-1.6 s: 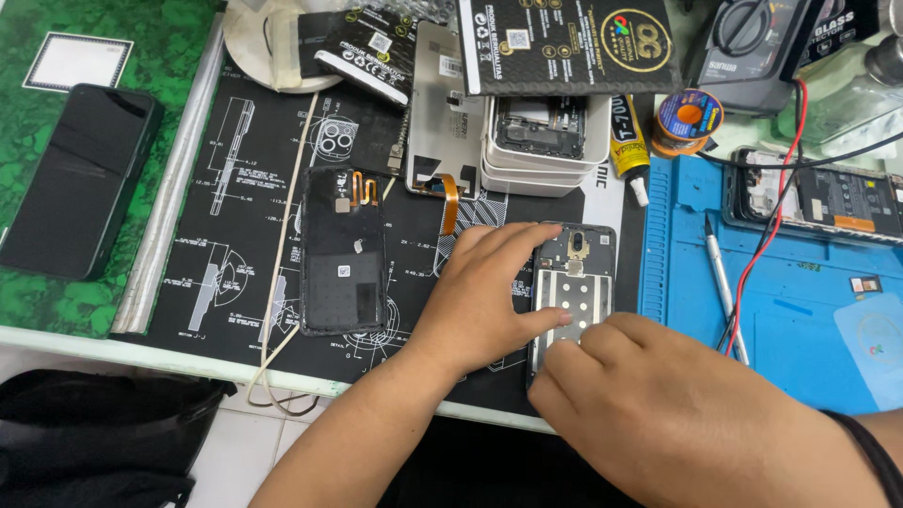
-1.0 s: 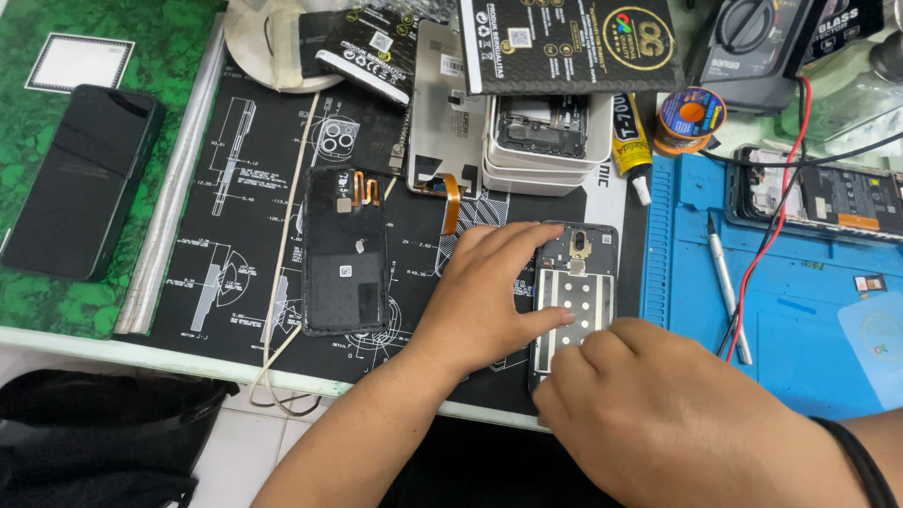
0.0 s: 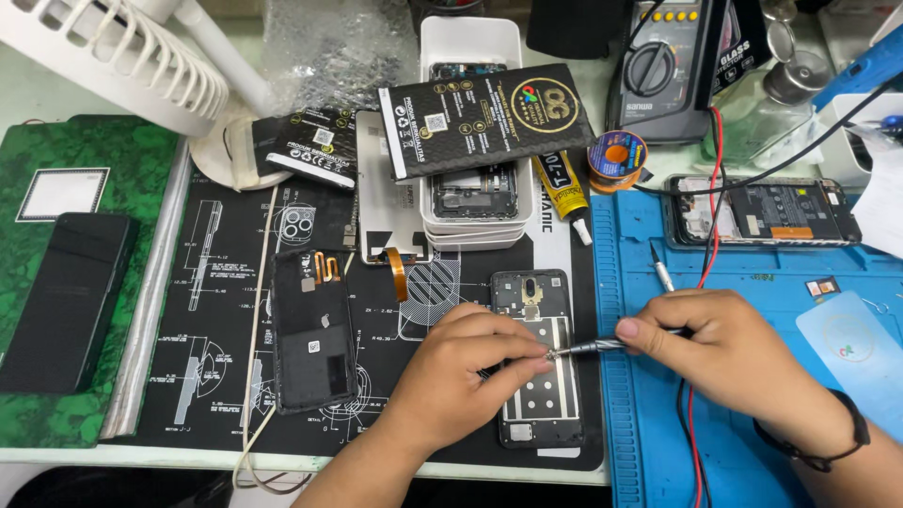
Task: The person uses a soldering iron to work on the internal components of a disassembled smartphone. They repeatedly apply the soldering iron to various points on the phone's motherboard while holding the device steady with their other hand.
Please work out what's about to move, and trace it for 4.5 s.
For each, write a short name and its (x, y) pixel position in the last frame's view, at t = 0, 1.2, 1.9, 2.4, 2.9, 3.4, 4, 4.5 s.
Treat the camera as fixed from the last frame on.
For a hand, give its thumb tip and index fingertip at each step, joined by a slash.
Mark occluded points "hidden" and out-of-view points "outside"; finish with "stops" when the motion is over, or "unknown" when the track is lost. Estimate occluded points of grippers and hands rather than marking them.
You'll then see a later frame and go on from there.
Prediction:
metal precision screwdriver with spiral grip: (615, 343) (612, 336) (620, 340) (616, 344) (615, 342) (651, 305) (596, 260) (572, 263)
left hand: (543, 371)/(541, 355) (537, 362)/(531, 350) (538, 363)/(532, 348) (541, 370)/(533, 356) (538, 369)/(530, 355) (528, 351)/(499, 273) (524, 358)/(491, 268) (522, 358)/(489, 272)
right hand: (620, 329)/(640, 354) (627, 341)/(627, 334) (636, 340)/(648, 338) (632, 344)/(637, 341) (633, 342)/(635, 342) (674, 318)/(676, 298) (612, 271)/(614, 241) (577, 263)/(566, 227)

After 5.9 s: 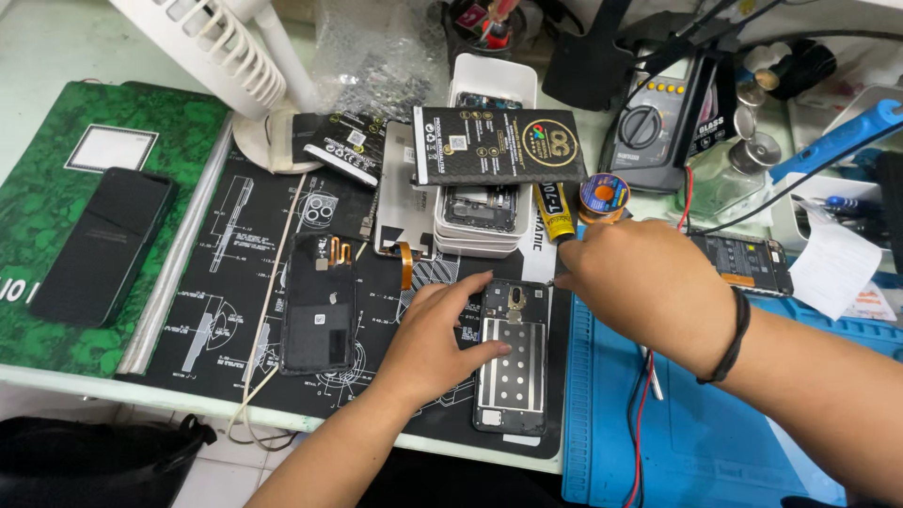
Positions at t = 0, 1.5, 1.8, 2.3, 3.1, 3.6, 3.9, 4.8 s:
metal precision screwdriver with spiral grip: hidden (582, 286) (564, 285) (617, 361) (606, 390) (603, 400) (626, 366) hidden
left hand: (504, 354)/(487, 276) (507, 363)/(487, 288) (503, 359)/(488, 285) (536, 375)/(532, 329) (541, 391)/(539, 376) (537, 405)/(535, 390) (532, 404)/(508, 299) (513, 378)/(473, 277)
right hand: (570, 285)/(588, 268) (596, 296)/(586, 265) (581, 293)/(580, 278) (632, 360)/(636, 372) (621, 386)/(626, 399) (623, 407)/(620, 413) (639, 379)/(637, 369) (542, 289)/(558, 285)

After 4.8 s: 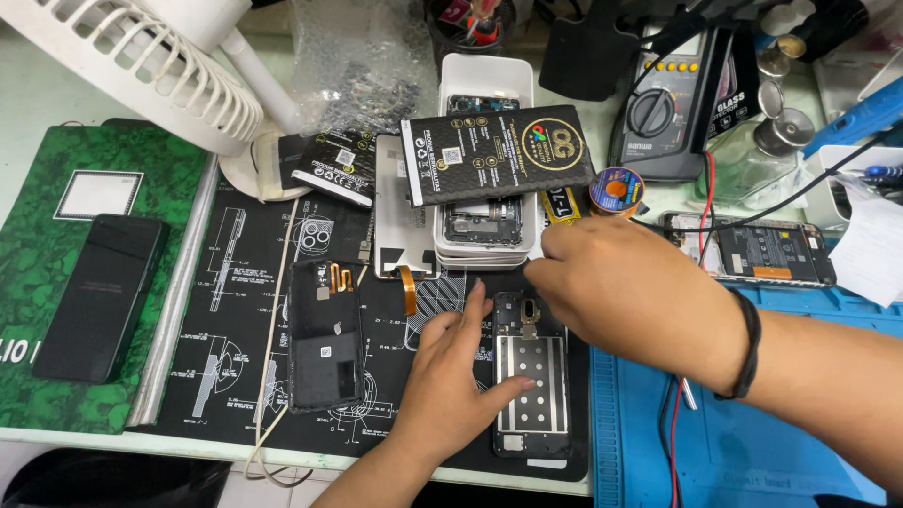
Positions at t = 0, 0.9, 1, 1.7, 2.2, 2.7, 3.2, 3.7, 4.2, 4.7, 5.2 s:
left hand: (527, 387)/(474, 285) (530, 385)/(487, 288) (530, 385)/(486, 288) (522, 365)/(477, 282) (549, 399)/(538, 374) (544, 400)/(539, 386) (553, 397)/(547, 381) (545, 390)/(537, 383) (541, 397)/(535, 387) (546, 407)/(544, 393) (545, 396)/(546, 380)
right hand: (545, 296)/(562, 290) (520, 282)/(521, 267) (520, 291)/(520, 267) (555, 295)/(557, 275) (655, 388)/(647, 358) (645, 394)/(642, 367) (654, 394)/(651, 371) (657, 384)/(649, 365) (649, 380)/(639, 365) (651, 386)/(642, 377) (643, 375)/(630, 369)

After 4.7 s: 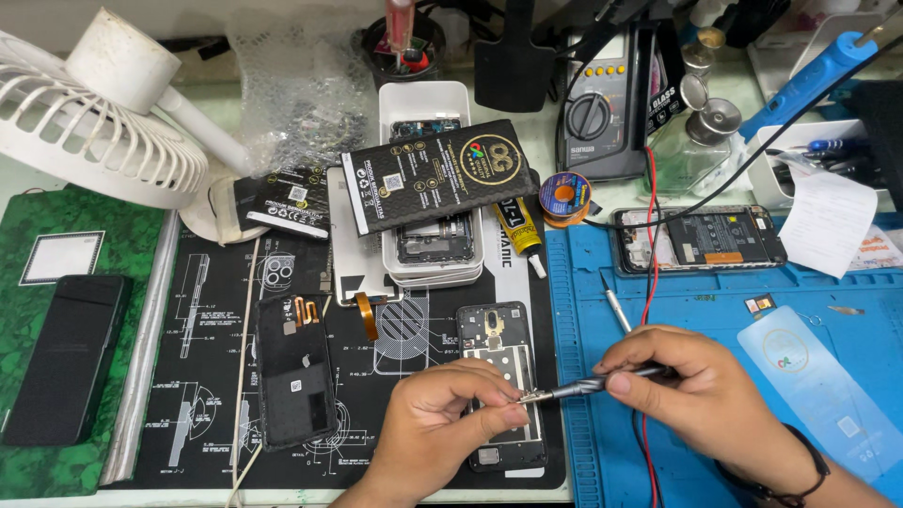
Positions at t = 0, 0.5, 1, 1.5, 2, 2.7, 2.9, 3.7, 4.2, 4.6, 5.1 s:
metal precision screwdriver with spiral grip: (593, 384) (587, 378) (587, 371) (592, 377) (513, 318) hidden hidden hidden hidden hidden (578, 366)
left hand: (511, 419)/(506, 405) (508, 408)/(507, 392) (502, 402)/(501, 387) (509, 433)/(476, 335) (495, 411)/(420, 306) (496, 408)/(429, 311) (495, 407)/(430, 311) (495, 412)/(431, 313) (497, 409)/(434, 314) (475, 378)/(430, 313) (508, 398)/(497, 384)
right hand: (616, 385)/(608, 377) (609, 375)/(597, 370) (612, 371)/(602, 365) (617, 377)/(612, 361) (530, 327)/(527, 303) (474, 311)/(471, 295) (477, 305)/(464, 291) (463, 318)/(459, 289) (472, 302)/(466, 289) (497, 307)/(522, 284) (596, 363)/(605, 361)

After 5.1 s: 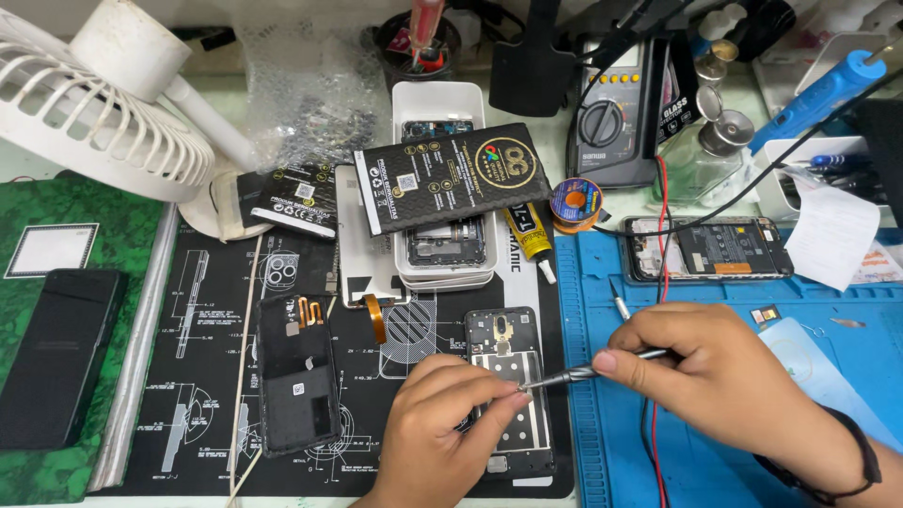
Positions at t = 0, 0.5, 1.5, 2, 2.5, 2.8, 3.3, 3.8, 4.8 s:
metal precision screwdriver with spiral grip: (590, 371) (602, 376) (620, 390) (560, 453) (545, 450) hidden hidden hidden (560, 440)
left hand: (522, 403)/(511, 388) (506, 398)/(505, 391) (511, 438)/(482, 339) (493, 429)/(462, 338) (492, 430)/(461, 342) (488, 428)/(460, 342) (488, 427)/(465, 341) (490, 433)/(463, 350) (489, 427)/(468, 357)
right hand: (609, 368)/(616, 366) (622, 364)/(629, 381) (651, 411)/(650, 377) (623, 507)/(595, 464) (614, 507)/(584, 474) (598, 499)/(576, 475) (593, 482)/(560, 448) (543, 470)/(550, 453) (587, 466)/(604, 439)

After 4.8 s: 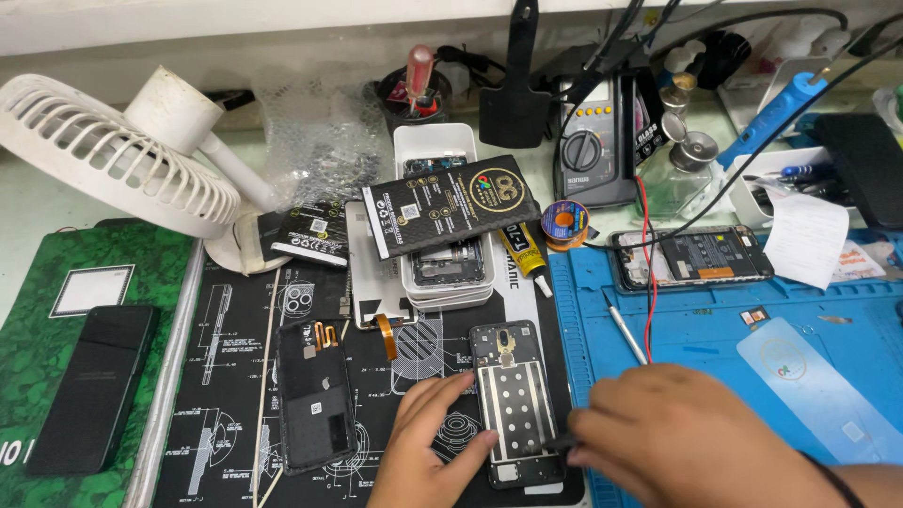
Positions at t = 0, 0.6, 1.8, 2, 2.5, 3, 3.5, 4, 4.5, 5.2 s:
metal precision screwdriver with spiral grip: (560, 443) (592, 362) (581, 369) (580, 369) (580, 369) (634, 357) (591, 449) (579, 464) hidden hidden
left hand: (494, 438)/(470, 372) (527, 381)/(518, 368) (505, 384)/(505, 374) (510, 387)/(507, 377) (512, 393)/(508, 378) (479, 372)/(479, 306) (525, 411)/(496, 318) (524, 415)/(490, 309) (522, 417)/(490, 310) (521, 415)/(484, 314)
right hand: (587, 466)/(601, 439) (601, 370)/(603, 358) (594, 377)/(592, 364) (596, 377)/(592, 367) (597, 375)/(590, 364) (672, 369)/(665, 344) (644, 479)/(614, 447) outside/(605, 467) (634, 495)/(564, 452) (583, 500)/(564, 471)

